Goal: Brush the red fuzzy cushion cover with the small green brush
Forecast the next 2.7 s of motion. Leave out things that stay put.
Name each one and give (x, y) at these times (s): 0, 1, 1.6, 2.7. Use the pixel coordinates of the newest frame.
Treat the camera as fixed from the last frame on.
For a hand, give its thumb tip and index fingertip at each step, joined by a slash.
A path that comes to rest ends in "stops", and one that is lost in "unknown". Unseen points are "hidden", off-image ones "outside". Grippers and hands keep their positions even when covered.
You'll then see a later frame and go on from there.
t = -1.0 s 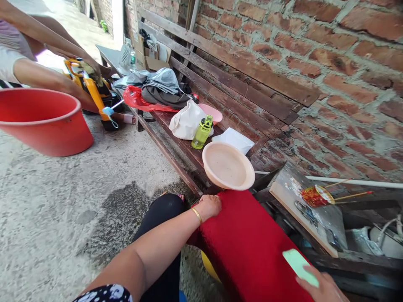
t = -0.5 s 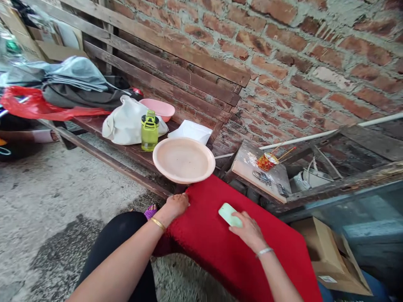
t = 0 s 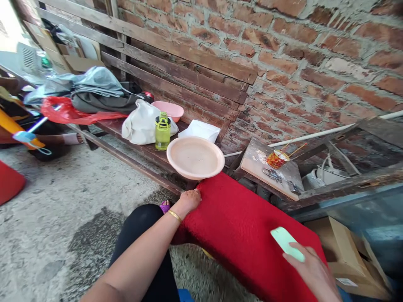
small green brush: (287, 243) outside outside outside
left hand: (200, 199)/(197, 195) (201, 199)/(195, 195) (196, 195)/(191, 188) (197, 194)/(191, 188)
right hand: (289, 251)/(288, 246) outside outside outside

